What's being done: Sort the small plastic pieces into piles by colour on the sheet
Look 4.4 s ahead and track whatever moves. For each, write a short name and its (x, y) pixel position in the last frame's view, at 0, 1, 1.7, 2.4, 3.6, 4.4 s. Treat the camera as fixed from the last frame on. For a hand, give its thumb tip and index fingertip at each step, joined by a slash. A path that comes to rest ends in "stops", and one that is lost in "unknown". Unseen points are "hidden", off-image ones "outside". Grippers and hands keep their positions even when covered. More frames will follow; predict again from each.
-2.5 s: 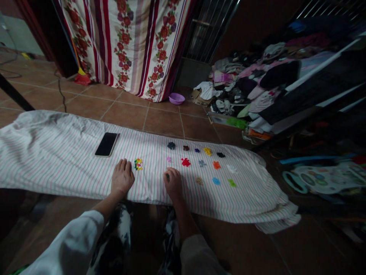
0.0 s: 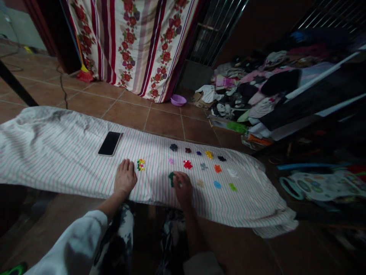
small yellow plastic piece: hidden (143, 163) (159, 156) (208, 153) hidden hidden
right hand: (175, 178)/(172, 174) (145, 164)/(143, 165) (160, 160)/(157, 157) (209, 155)/(208, 154) (209, 161)/(205, 159) (155, 162)/(149, 160)

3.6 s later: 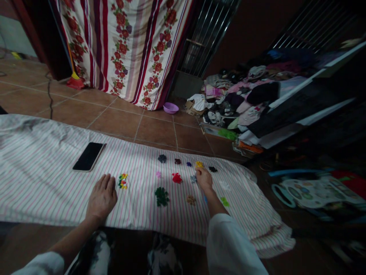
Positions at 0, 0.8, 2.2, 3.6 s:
right hand: (199, 171)/(195, 170) (140, 175)/(133, 174) (124, 181)/(123, 179) (135, 184)/(133, 183)

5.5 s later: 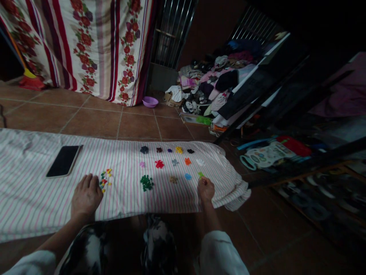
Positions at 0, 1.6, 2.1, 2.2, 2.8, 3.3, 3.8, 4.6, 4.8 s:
pinch of lime green plastic pieces: hidden hidden hidden hidden hidden (109, 169) (119, 172) (200, 176) (204, 177)

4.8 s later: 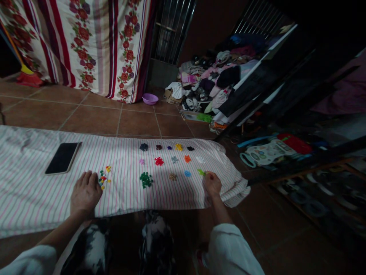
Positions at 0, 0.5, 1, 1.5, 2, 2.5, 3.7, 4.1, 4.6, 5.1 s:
pinch of orange plastic pieces: hidden hidden hidden hidden hidden hidden (108, 177) (112, 170) (109, 173) (109, 172)
right hand: (208, 174)/(206, 174) (205, 173)/(203, 171) (202, 174)/(202, 170) (200, 172)/(201, 170) (175, 166)/(175, 161) (115, 183)/(110, 179) (111, 180)/(106, 174) (114, 173)/(110, 169) (112, 176)/(108, 172) (109, 174)/(107, 172)

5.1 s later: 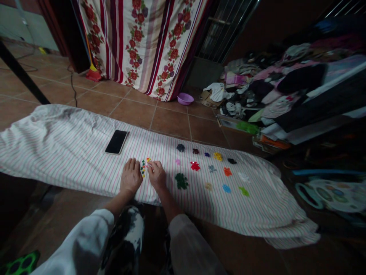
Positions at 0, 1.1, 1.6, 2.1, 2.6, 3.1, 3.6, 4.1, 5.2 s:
pinch of orange plastic pieces: (148, 164) (147, 167) (148, 167) (143, 174) (147, 170) (147, 169) (151, 167) stops
right hand: (149, 166)/(146, 163) (148, 167)/(147, 166) (150, 168)/(150, 167) (144, 178)/(144, 176) (147, 173)/(147, 172) (149, 171)/(149, 170) stops

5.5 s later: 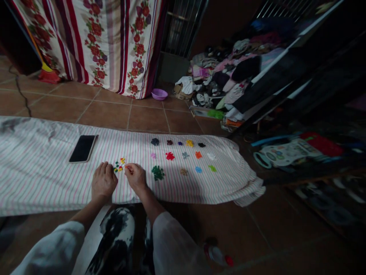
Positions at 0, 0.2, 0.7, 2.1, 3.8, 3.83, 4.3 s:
pinch of orange plastic pieces: (126, 166) (133, 163) (154, 157) (201, 155) (201, 155) (201, 155) hidden
right hand: (127, 168)/(125, 167) (134, 164)/(132, 163) (156, 160)/(154, 158) (204, 156)/(201, 155) (203, 156)/(200, 154) (203, 156)/(200, 154) (194, 149)/(191, 146)

